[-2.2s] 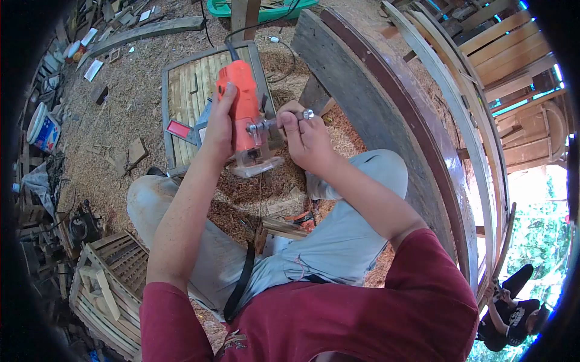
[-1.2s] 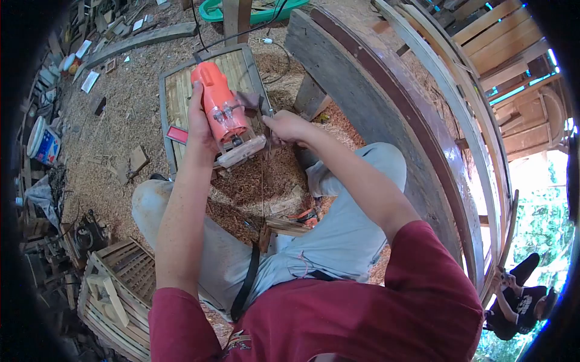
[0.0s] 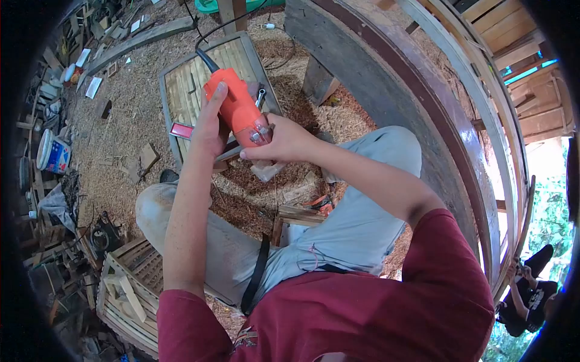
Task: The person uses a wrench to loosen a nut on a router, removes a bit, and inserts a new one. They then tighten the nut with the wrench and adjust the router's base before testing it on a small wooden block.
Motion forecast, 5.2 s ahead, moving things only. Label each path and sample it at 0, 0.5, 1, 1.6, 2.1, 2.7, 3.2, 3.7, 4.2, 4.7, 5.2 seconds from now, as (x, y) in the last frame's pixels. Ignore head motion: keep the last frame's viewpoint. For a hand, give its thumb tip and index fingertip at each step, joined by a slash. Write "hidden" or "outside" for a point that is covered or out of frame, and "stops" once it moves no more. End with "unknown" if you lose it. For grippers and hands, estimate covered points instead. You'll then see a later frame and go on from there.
orange trim router with clear base: (242, 116) (238, 124) (236, 128) (238, 128) (239, 129) (238, 120) (238, 80) (205, 98) (207, 102) (205, 104) (213, 104)
left hand: (223, 83)/(231, 81) (224, 89)/(220, 86) (223, 96)/(222, 88) (224, 96)/(224, 89) (227, 96)/(227, 90) (198, 71)/(223, 74) (168, 76)/(194, 79) (202, 92)/(188, 66) (201, 109)/(184, 79) (208, 112)/(188, 81) (214, 116)/(194, 86)
right hand: (244, 158)/(255, 135) (239, 165)/(254, 140) (240, 170)/(246, 145) (241, 171)/(248, 149) (241, 170)/(251, 149) (235, 150)/(238, 135) (223, 101)/(233, 84) (200, 129)/(206, 93) (213, 139)/(210, 110) (228, 134)/(214, 106) (227, 140)/(211, 112)

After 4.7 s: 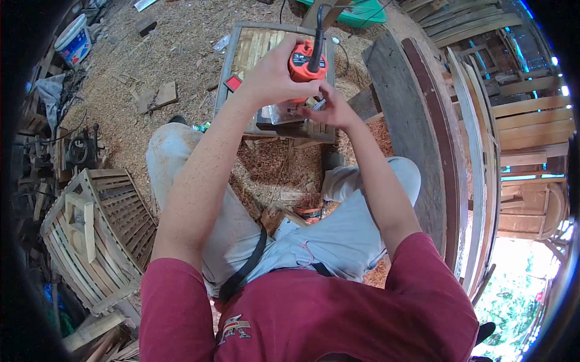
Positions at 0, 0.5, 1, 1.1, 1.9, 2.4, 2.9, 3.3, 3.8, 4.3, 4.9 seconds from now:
orange trim router with clear base: (304, 77) (307, 81) (313, 83) (312, 83) (312, 86) (311, 87) (311, 86) (311, 87) (314, 86) stops
left hand: (317, 86)/(307, 48) (318, 92)/(310, 56) (331, 94)/(321, 60) (333, 92)/(320, 64) (331, 97)/(326, 64) (331, 98)/(328, 60) (331, 101)/(327, 62) (331, 98)/(322, 60) (331, 103)/(326, 61) (332, 93)/(322, 55) (336, 92)/(326, 56)
right hand: (299, 113)/(301, 83) (290, 118)/(288, 86) (287, 114)/(289, 89) (288, 114)/(290, 87) (286, 118)/(285, 94) (283, 115)/(286, 88) (288, 118)/(288, 97) (284, 111)/(288, 86) (289, 116)/(290, 91) (284, 109)/(290, 82) (285, 110)/(293, 77)

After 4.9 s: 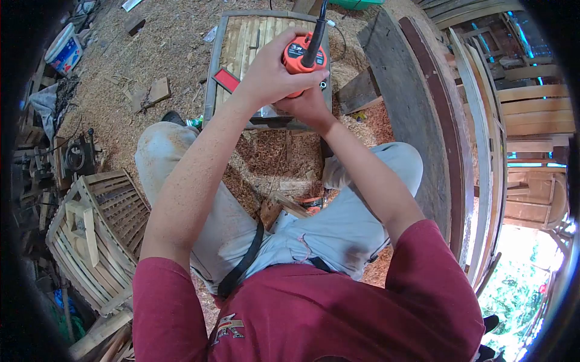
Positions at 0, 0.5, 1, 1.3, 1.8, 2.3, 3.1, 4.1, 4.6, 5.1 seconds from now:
orange trim router with clear base: (299, 69) (301, 71) (301, 73) (298, 72) (298, 74) (295, 74) (290, 82) (302, 70) (357, 67) (324, 96)
left hand: (323, 77)/(310, 39) (325, 84)/(316, 43) (324, 86)/(316, 47) (322, 87)/(311, 44) (320, 89)/(312, 45) (317, 90)/(312, 47) (230, 9)/(260, 15) (284, 97)/(281, 81) (292, 62)/(287, 68) (314, 47)/(309, 58)
right hand: (271, 101)/(278, 64) (270, 101)/(276, 70) (271, 104)/(276, 73) (269, 102)/(275, 70) (269, 103)/(274, 76) (270, 106)/(272, 78) (267, 107)/(275, 77) (299, 76)/(305, 61) (392, 48)/(348, 42) (337, 70)/(318, 72)

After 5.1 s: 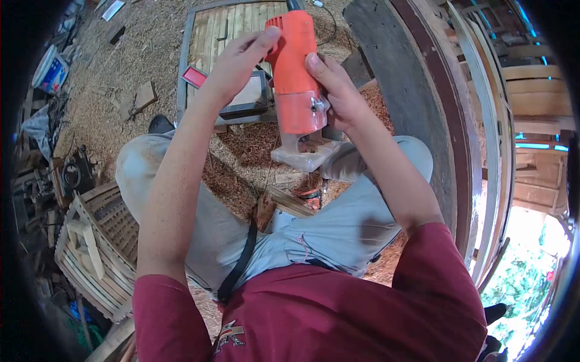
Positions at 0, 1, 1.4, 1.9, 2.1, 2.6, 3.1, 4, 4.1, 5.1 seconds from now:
orange trim router with clear base: (297, 89) (275, 86) (273, 87) (270, 90) (270, 90) (276, 83) stops
left hand: (276, 33)/(278, 46) (275, 15)/(281, 24) (265, 28)/(271, 35) (261, 35)/(269, 42) (261, 36)/(270, 41) (267, 29)/(278, 32) (274, 24)/(282, 30) (275, 27)/(281, 31) (273, 25)/(278, 31) (263, 30)/(270, 31)
right hand: (306, 56)/(290, 60) (266, 111)/(277, 70) (260, 124)/(286, 75) (259, 128)/(279, 96) (260, 129)/(278, 96) (267, 121)/(283, 86) (270, 118)/(288, 89) stops

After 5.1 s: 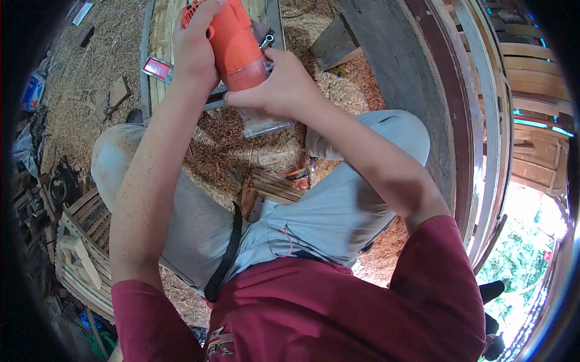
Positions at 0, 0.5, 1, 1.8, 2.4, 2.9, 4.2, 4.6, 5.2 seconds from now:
orange trim router with clear base: (238, 58) (237, 58) (237, 58) (232, 58) (215, 43) (232, 46) (227, 47) (223, 51) (228, 57)
left hand: (212, 2)/(225, 3) (213, 2)/(226, 3) (219, 4)/(226, 6) (206, 2)/(233, 2) (134, 1)/outside outside outside outside outside/(222, 1)
right hand: (232, 102)/(251, 71) (231, 105)/(250, 74) (232, 102)/(253, 74) (228, 106)/(247, 71) (226, 110)/(258, 43) (229, 106)/(247, 63) (217, 104)/(233, 82) (213, 96)/(242, 50) (220, 112)/(244, 73)

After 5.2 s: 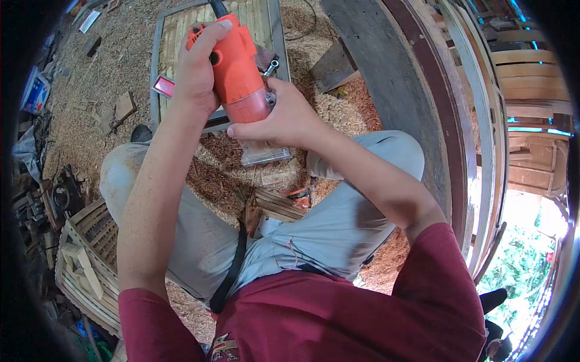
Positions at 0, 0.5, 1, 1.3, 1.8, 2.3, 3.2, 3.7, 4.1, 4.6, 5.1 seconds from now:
orange trim router with clear base: (240, 84) (239, 87) (236, 86) (230, 88) (238, 87) (239, 84) (240, 85) (214, 73) (235, 57) (163, 57) (135, 83)
chrome socket wrench: (269, 71) (269, 71) (269, 71) (269, 71) (269, 71) (269, 71) (269, 71) (269, 71) (269, 71) (259, 88) (260, 96)
left hand: (223, 25)/(234, 29) (222, 28)/(225, 34) (209, 29)/(234, 30) (180, 30)/(231, 24) (189, 29)/(241, 24) (202, 24)/(234, 23) (203, 28)/(235, 28) (151, 27)/(201, 10) (212, 15)/(245, 31) (147, 17)/(168, 25) (120, 44)/(137, 50)
right hand: (233, 136)/(253, 98) (232, 134)/(253, 99) (232, 135)/(255, 94) (233, 148)/(257, 97) (236, 141)/(258, 97) (238, 137)/(261, 112) (237, 137)/(260, 112) (251, 112)/(238, 100) (248, 94)/(244, 98) (275, 75)/(269, 69) (268, 89)/(263, 88)

